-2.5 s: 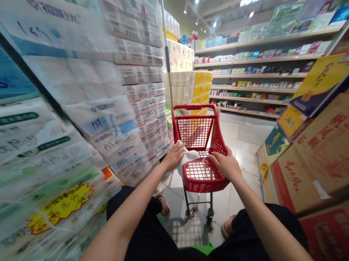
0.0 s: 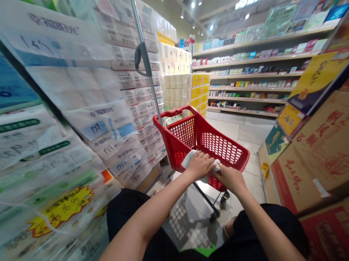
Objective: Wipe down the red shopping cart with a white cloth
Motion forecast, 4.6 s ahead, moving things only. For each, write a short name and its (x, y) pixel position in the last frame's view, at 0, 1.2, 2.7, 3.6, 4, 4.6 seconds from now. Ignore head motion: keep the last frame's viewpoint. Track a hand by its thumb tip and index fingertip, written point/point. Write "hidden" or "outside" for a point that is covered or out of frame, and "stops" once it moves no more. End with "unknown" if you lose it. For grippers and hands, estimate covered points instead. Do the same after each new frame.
white cloth: (198, 162) (203, 169) (235, 182) (223, 181) (244, 170) (232, 184)
left hand: (216, 165)/(212, 162) (215, 158)/(217, 156) (198, 150)/(195, 151) (193, 148)/(190, 151) (190, 147)/(188, 152) (189, 147)/(190, 149)
right hand: (213, 171)/(218, 171) (217, 167)/(217, 153) (241, 178)/(242, 176) (233, 181)/(228, 174) (252, 167)/(249, 162) (238, 190)/(235, 181)

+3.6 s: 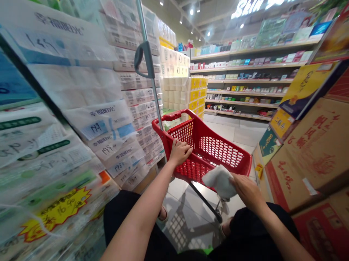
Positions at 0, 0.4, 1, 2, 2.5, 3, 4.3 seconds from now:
white cloth: (221, 181) (241, 171) (229, 184) (223, 183) (234, 182) (203, 185) (198, 174)
left hand: (192, 149)/(190, 153) (189, 148)/(187, 153) (189, 148)/(189, 150) (190, 147)/(190, 150) (191, 148)/(190, 151) (188, 150)/(189, 144) (203, 187)/(194, 177)
right hand: (231, 181)/(226, 174) (248, 167)/(245, 163) (236, 189)/(232, 181) (231, 185)/(229, 178) (244, 185)/(238, 177) (212, 187)/(210, 181) (197, 181)/(201, 181)

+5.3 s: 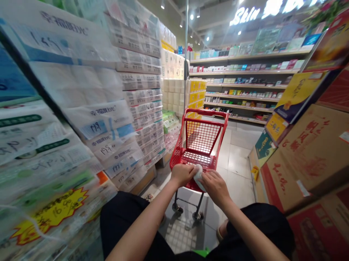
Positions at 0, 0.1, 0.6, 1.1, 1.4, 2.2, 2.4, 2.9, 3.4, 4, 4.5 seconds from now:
white cloth: (199, 177) (196, 179) (207, 157) (200, 177) (210, 157) (209, 164) (213, 151) (208, 166) (210, 173) (210, 179) (208, 178)
left hand: (198, 170)/(192, 173) (194, 171)/(188, 174) (190, 170)/(182, 173) (192, 172)/(188, 174) (196, 177)/(190, 178) (204, 182)/(193, 177) (205, 182)/(193, 178) (202, 183)/(193, 168) (203, 183)/(207, 163) (206, 183)/(207, 169) (201, 183)/(201, 171)
right hand: (200, 179)/(202, 180) (198, 181)/(199, 182) (210, 156)/(208, 155) (204, 179)/(202, 179) (216, 159)/(212, 157) (216, 165)/(212, 162) (218, 153)/(215, 149) (215, 170)/(209, 166) (206, 180)/(201, 166) (215, 180)/(210, 170) (210, 181)/(210, 174)

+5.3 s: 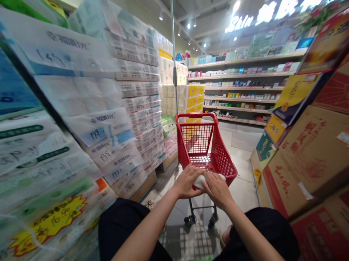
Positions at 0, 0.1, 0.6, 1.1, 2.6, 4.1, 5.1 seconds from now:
white cloth: (203, 182) (206, 184) (205, 179) (198, 174) (201, 174) (201, 173) (180, 156)
left hand: (204, 192)/(206, 173) (206, 191)/(207, 175) (219, 184)/(218, 177) (203, 179)/(203, 177) (207, 172)/(206, 170) (207, 170)/(206, 169) (186, 156)/(186, 153)
right hand: (204, 181)/(202, 175) (214, 180)/(210, 174) (229, 179)/(220, 172) (228, 174)/(226, 177) (227, 181)/(228, 187) (209, 185)/(215, 189) (219, 180)/(222, 183)

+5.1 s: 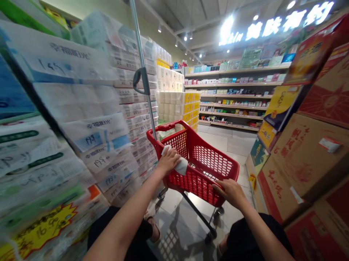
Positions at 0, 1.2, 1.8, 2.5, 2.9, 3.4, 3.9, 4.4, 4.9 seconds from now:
red shopping cart: (194, 164) (190, 162) (186, 161) (186, 162) (188, 162) (191, 165) (191, 161) stops
white cloth: (176, 161) (166, 155) (191, 172) (221, 190) (212, 192) (230, 186) (199, 199) (223, 187) (196, 193)
left hand: (182, 161)/(182, 159) (172, 155)/(172, 151) (204, 178)/(206, 172) (198, 173)/(198, 174) (201, 177)/(197, 177) (198, 179)/(194, 180) (197, 174)/(200, 176) (211, 193)/(203, 187) (192, 178)/(185, 183)
right hand: (214, 185)/(217, 188) (207, 183)/(212, 181) (205, 182)/(205, 164) (223, 186)/(220, 181) (211, 190)/(210, 182) (234, 180)/(231, 175) (202, 195)/(195, 184) (226, 183)/(222, 177) (199, 192)/(201, 190)

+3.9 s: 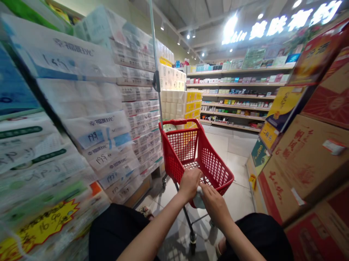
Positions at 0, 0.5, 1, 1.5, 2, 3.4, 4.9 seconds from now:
white cloth: (200, 198) (224, 186) (197, 192) (200, 188) (209, 171) (196, 186) (194, 186)
left hand: (199, 173)/(201, 175) (212, 192)/(204, 186) (193, 177)/(187, 181) (189, 183)/(182, 186) (192, 181)/(186, 183) (178, 180)/(176, 182) (183, 180)/(185, 180)
right hand: (203, 194)/(197, 183) (227, 183)/(224, 177) (201, 191)/(202, 189) (202, 179)/(199, 176) (213, 170)/(207, 165) (189, 190)/(189, 190) (186, 192)/(185, 190)

